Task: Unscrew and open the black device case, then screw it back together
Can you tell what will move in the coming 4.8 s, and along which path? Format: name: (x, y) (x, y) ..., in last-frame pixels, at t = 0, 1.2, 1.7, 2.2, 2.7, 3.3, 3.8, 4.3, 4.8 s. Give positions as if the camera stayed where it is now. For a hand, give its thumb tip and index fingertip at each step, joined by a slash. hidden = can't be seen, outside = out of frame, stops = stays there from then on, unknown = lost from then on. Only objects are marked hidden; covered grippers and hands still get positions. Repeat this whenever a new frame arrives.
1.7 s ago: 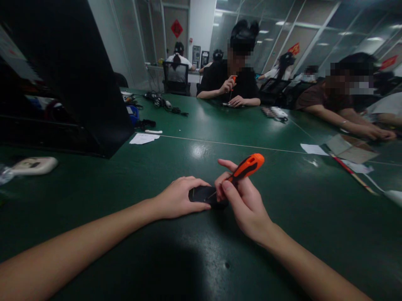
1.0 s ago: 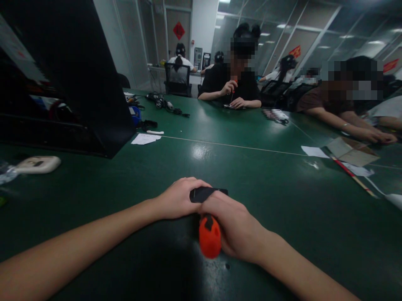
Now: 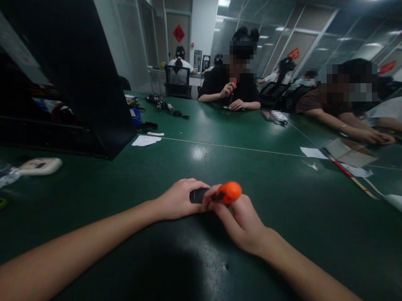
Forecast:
orange and black screwdriver: (220, 196) (220, 173) (226, 173) (251, 177) (259, 174) (249, 182) (244, 185) (248, 190) (245, 194)
right hand: (212, 203)/(204, 205) (214, 178)/(204, 183) (216, 179)/(213, 163) (244, 169)/(253, 155) (252, 164)/(267, 157) (244, 168)/(253, 169) (240, 176)/(246, 178) (246, 178)/(250, 185) (242, 192)/(246, 194)

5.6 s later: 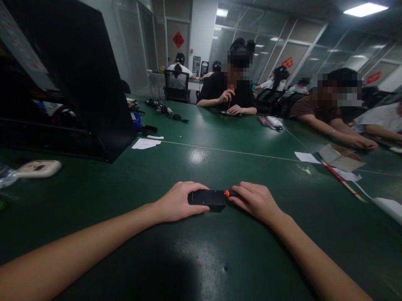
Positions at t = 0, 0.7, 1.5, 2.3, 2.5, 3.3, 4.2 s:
orange and black screwdriver: (231, 193) (231, 191) (245, 181) (241, 184) (235, 186) (226, 192) (225, 190)
right hand: (229, 197)/(229, 194) (231, 193)/(230, 188) (248, 182)/(242, 178) (246, 183)/(236, 181) (237, 187)/(229, 184) (230, 194)/(221, 187) (226, 195)/(220, 190)

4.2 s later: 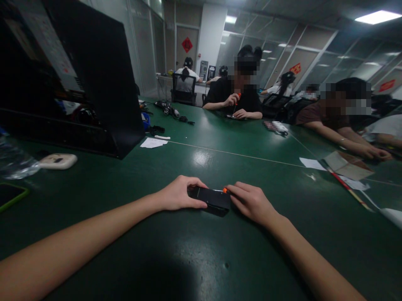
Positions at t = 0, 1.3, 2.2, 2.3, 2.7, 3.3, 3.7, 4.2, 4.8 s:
orange and black screwdriver: (229, 191) (241, 189) (237, 189) stops
black device case with green circuit board: (209, 201) (209, 201) (208, 199) (208, 201) (209, 201) (204, 180) (209, 189) (207, 194) (209, 198)
flat black case cover: (210, 196) (211, 197) (210, 195) (212, 191) (231, 176) (240, 176) (229, 176) (210, 188) (210, 196)
left hand: (206, 209)/(208, 192) (207, 208)/(210, 191) (207, 204)/(210, 189) (206, 200)/(210, 183) (205, 212)/(209, 194) (200, 188)/(199, 168) (206, 195)/(207, 176) (207, 202)/(210, 178) (205, 193)/(210, 187)
right hand: (230, 195)/(224, 190) (239, 193)/(235, 190) (223, 207)/(218, 190) (226, 201)/(220, 188) (243, 180)/(233, 189) (248, 178)/(236, 177) (233, 188)/(230, 177) (218, 201)/(209, 187) (219, 196)/(213, 183)

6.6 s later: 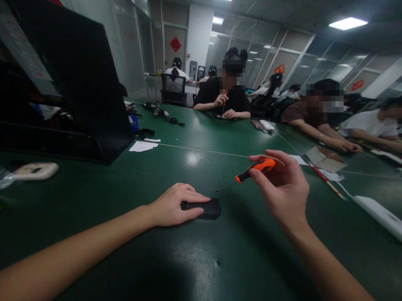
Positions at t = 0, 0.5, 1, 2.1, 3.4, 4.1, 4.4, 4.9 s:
orange and black screwdriver: (246, 175) (233, 183) (227, 183) (224, 177) (224, 181) (224, 180) (227, 178) (228, 180)
left hand: (202, 211)/(211, 200) (201, 212)/(210, 200) (201, 212)/(210, 197) (201, 212)/(210, 197) (201, 211)/(210, 196) (192, 217)/(205, 193) (190, 216)/(206, 194) (186, 206)/(199, 194)
right hand: (250, 171)/(261, 152) (238, 179)/(245, 158) (225, 186)/(234, 160) (218, 185)/(231, 151) (218, 189)/(230, 156) (221, 188)/(230, 156) stops

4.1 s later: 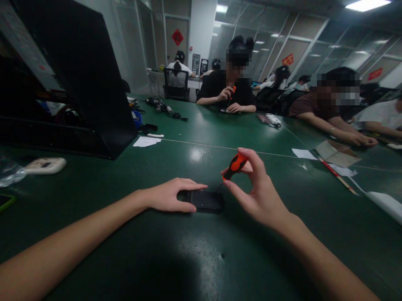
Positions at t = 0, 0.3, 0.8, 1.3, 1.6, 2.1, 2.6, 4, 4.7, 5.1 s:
orange and black screwdriver: (229, 172) (232, 171) (232, 173) (230, 172) (234, 171) (231, 172) (230, 174) (211, 208) (215, 187) (217, 186)
left hand: (197, 211)/(209, 187) (195, 210)/(210, 188) (190, 200)/(203, 188) (201, 205)/(211, 191) (207, 208)/(211, 193) (205, 212)/(212, 193) (204, 212)/(211, 194) (207, 209)/(212, 196) stops
right hand: (226, 182)/(236, 148) (227, 180)/(239, 147) (227, 181)/(239, 149) (227, 182)/(236, 149) (227, 179)/(241, 146) (227, 184)/(238, 149) (226, 186)/(242, 149) (215, 215)/(209, 179) (216, 199)/(223, 161) (218, 196)/(221, 160)

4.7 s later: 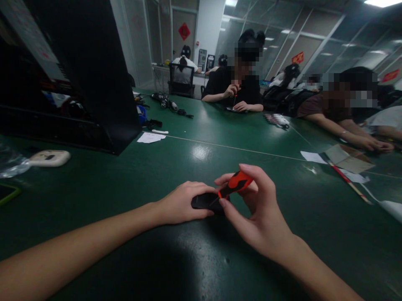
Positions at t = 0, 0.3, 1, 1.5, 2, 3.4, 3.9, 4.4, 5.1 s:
orange and black screwdriver: (226, 191) (228, 190) (230, 195) (232, 192) (232, 191) (275, 208) (273, 207) (270, 206) (267, 207)
right hand: (225, 203)/(238, 164) (227, 200)/(235, 163) (228, 205)/(236, 174) (228, 205)/(239, 174) (226, 201)/(240, 172) (277, 214)/(263, 213) unknown

